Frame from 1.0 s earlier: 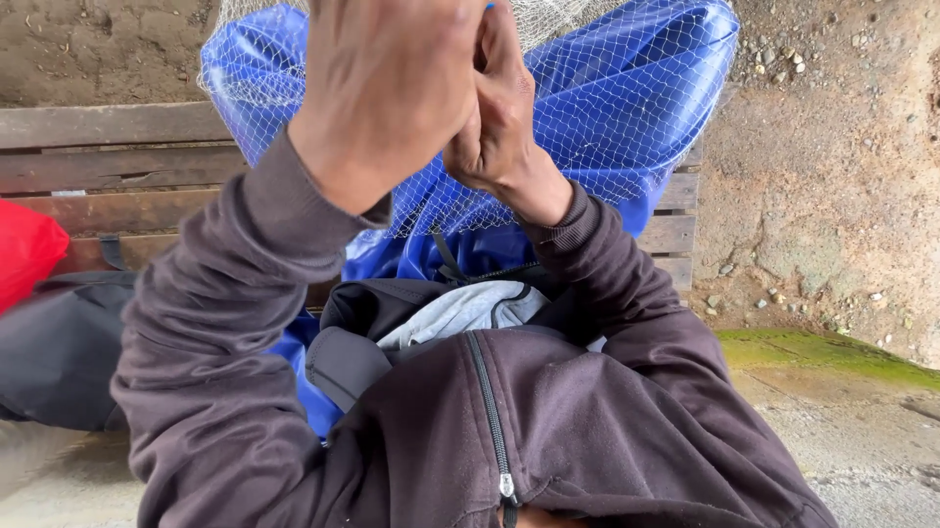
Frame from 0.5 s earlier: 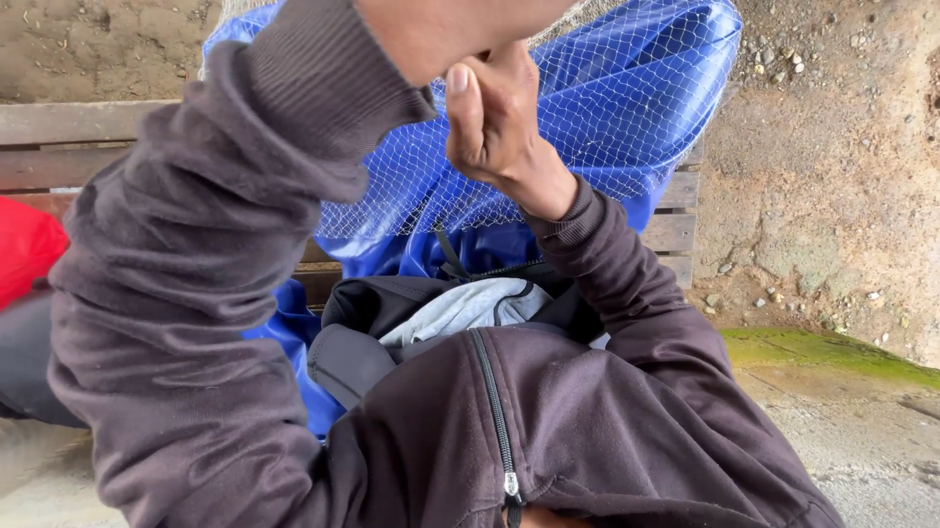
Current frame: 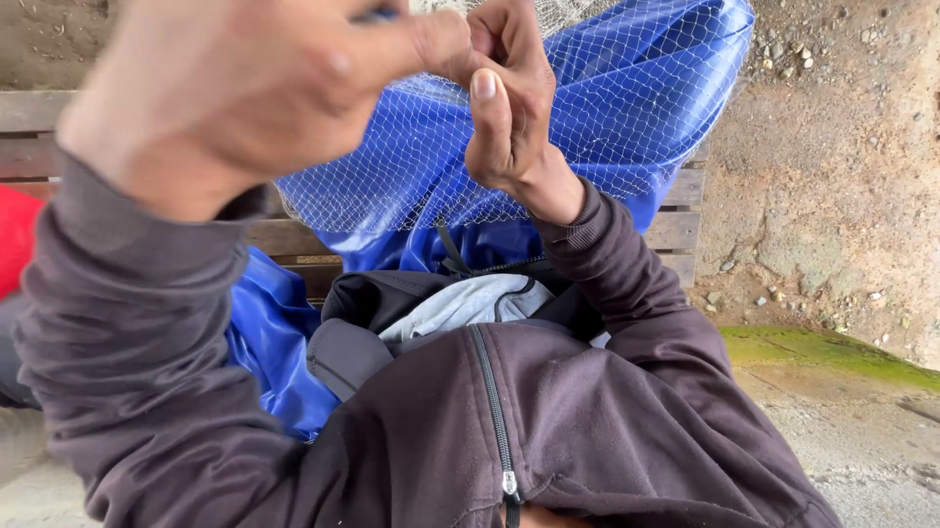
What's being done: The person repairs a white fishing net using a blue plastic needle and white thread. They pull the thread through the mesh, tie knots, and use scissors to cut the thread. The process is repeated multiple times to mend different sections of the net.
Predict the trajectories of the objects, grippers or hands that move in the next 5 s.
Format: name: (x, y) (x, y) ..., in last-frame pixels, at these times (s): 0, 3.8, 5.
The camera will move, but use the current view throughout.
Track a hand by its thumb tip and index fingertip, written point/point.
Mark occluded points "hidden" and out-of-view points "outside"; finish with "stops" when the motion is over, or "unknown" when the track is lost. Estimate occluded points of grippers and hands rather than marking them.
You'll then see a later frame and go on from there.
blue plastic netting needle: (382, 15) hidden (366, 41)
white fishing net: (555, 106) (483, 115) (474, 116)
right hand: (491, 74)/(452, 91) (433, 58)/(451, 86) (452, 109)/(398, 79)

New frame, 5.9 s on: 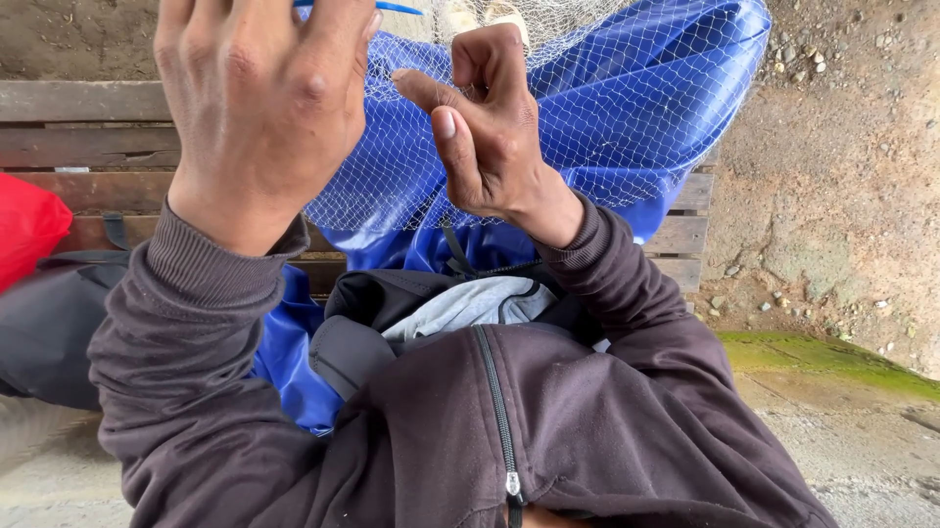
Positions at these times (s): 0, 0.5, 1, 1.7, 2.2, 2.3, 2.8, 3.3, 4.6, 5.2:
blue plastic netting needle: (369, 23) (366, 19) (390, 22) (424, 9) (591, 56) (385, 164) (247, 156) (93, 147) (305, 339) (144, 340)
white fishing net: (485, 110) (491, 111) (494, 108) (494, 107) (547, 107) (556, 112) (482, 108) stops
right hand: (450, 117)/(402, 81) (453, 120)/(402, 78) (460, 117)/(408, 73) (458, 118)/(432, 103) (453, 99)/(460, 105) (455, 98)/(453, 99) (470, 104)/(418, 65) (449, 91)/(418, 54) (420, 65)/(426, 53) (405, 75)/(419, 69)

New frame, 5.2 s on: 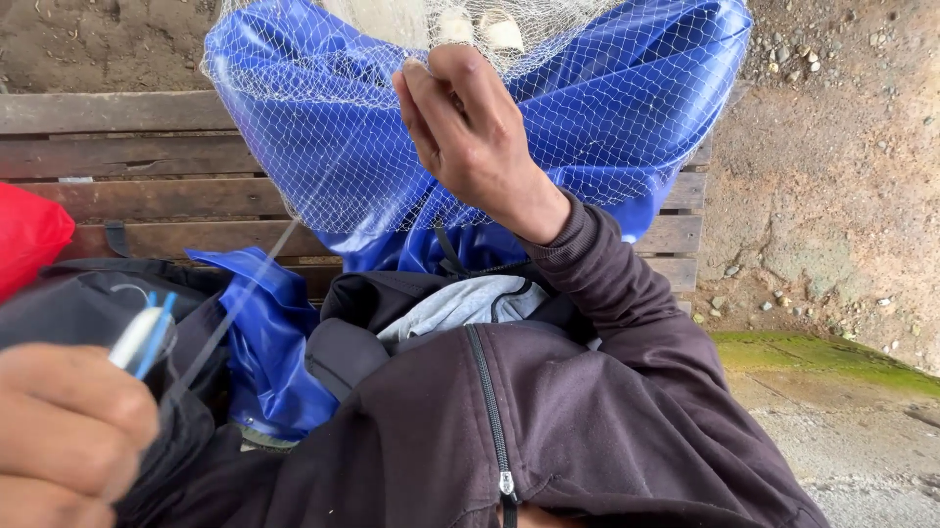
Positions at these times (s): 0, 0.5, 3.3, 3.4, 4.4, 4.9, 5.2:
blue plastic netting needle: (141, 343) (110, 332) (358, 240) stops
white fishing net: (477, 111) (474, 114) (436, 106) stops
left hand: (144, 457)/(46, 486) (157, 373)/(238, 360) unknown
right hand: (395, 84)/(408, 78) (409, 82)/(414, 68) (386, 123)/(372, 68) (389, 121)/(374, 70) (368, 149)/(343, 102) (378, 143)/(353, 96) (426, 125)/(363, 84)

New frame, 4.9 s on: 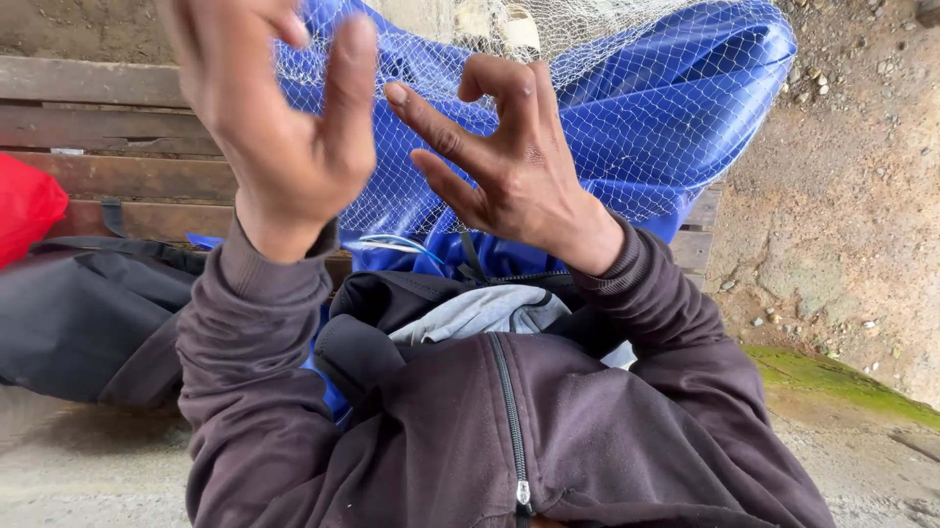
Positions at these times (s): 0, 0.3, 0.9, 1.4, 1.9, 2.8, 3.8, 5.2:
white fishing net: (485, 113) (488, 111) (489, 110) (493, 111) (498, 112) (497, 108) (506, 111) (505, 112)
left hand: (356, 25)/(323, 26) (439, 40)/(419, 65) outside/(402, 28) (423, 8)/outside (426, 24)/outside (488, 128)/(516, 6) (485, 141)/(515, 91) (500, 179)/(531, 143)
right hand: (418, 142)/(404, 92) (469, 127)/(413, 80) (475, 118)/(426, 82) (489, 118)/(446, 75) (499, 119)/(451, 71) (482, 115)/(474, 97) (473, 111)/(476, 66) (443, 119)/(428, 70)

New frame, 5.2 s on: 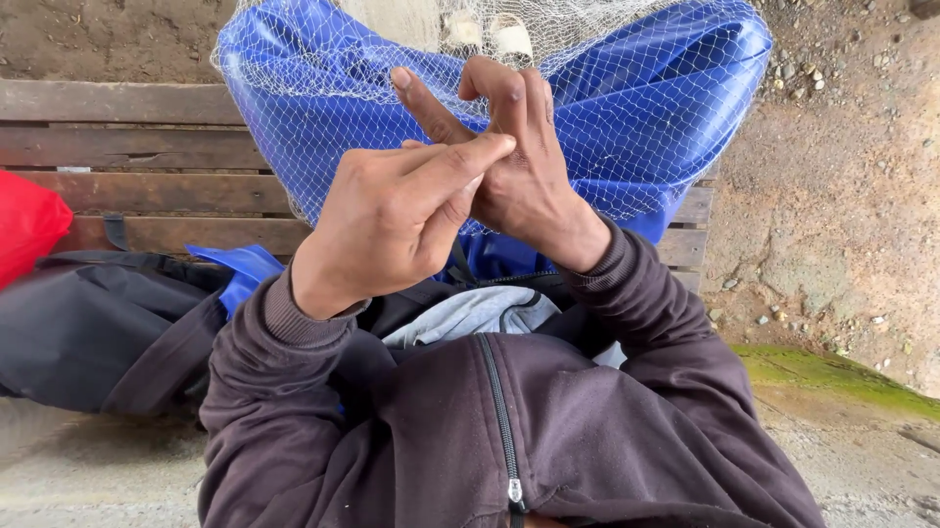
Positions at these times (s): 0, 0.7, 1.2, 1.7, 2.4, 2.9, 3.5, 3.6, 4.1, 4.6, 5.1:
blue plastic netting needle: (378, 245) (378, 245) (378, 245) (378, 245) (378, 245) (391, 258) (399, 267) (431, 279) (439, 279) stops
white fishing net: (482, 113) (478, 111) (474, 109) (481, 110) (475, 109) (474, 109) (467, 107) (466, 106) (461, 102) (474, 109) (478, 110)
left hand: (473, 177)/(502, 141) (433, 171)/(460, 134) (434, 176)/(462, 137) (374, 167)/(400, 137) (367, 186)/(384, 163) (409, 267)/(413, 239) (421, 269)/(417, 253) (440, 286)/(433, 258) (225, 209)/(219, 199) (305, 202)/(300, 200) (287, 200)/(290, 192)
right hand: (422, 122)/(403, 75) (423, 113)/(418, 62) (420, 144)/(412, 64) (406, 151)/(411, 60) (403, 150)/(405, 60) (411, 141)/(415, 62) (412, 132)/(419, 55) (411, 132)/(417, 54) (408, 116)/(412, 50) (412, 131)/(417, 65) (407, 138)/(413, 70)

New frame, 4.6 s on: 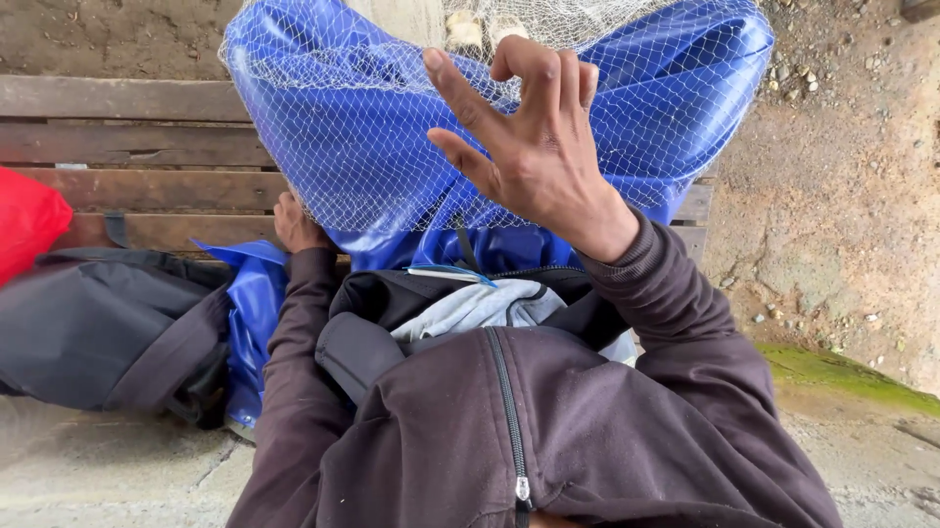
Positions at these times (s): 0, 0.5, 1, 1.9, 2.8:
metal scissors: hidden hidden (209, 162) (436, 160) (437, 151)
left hand: (309, 202)/(304, 199) (293, 198)/(295, 190) (265, 227)/(273, 154) (453, 212)/(463, 176) (440, 205)/(455, 167)
right hand: (428, 127)/(437, 61) (424, 134)/(435, 66) (421, 140)/(428, 68) (408, 131)/(415, 60) (409, 138)/(413, 58)

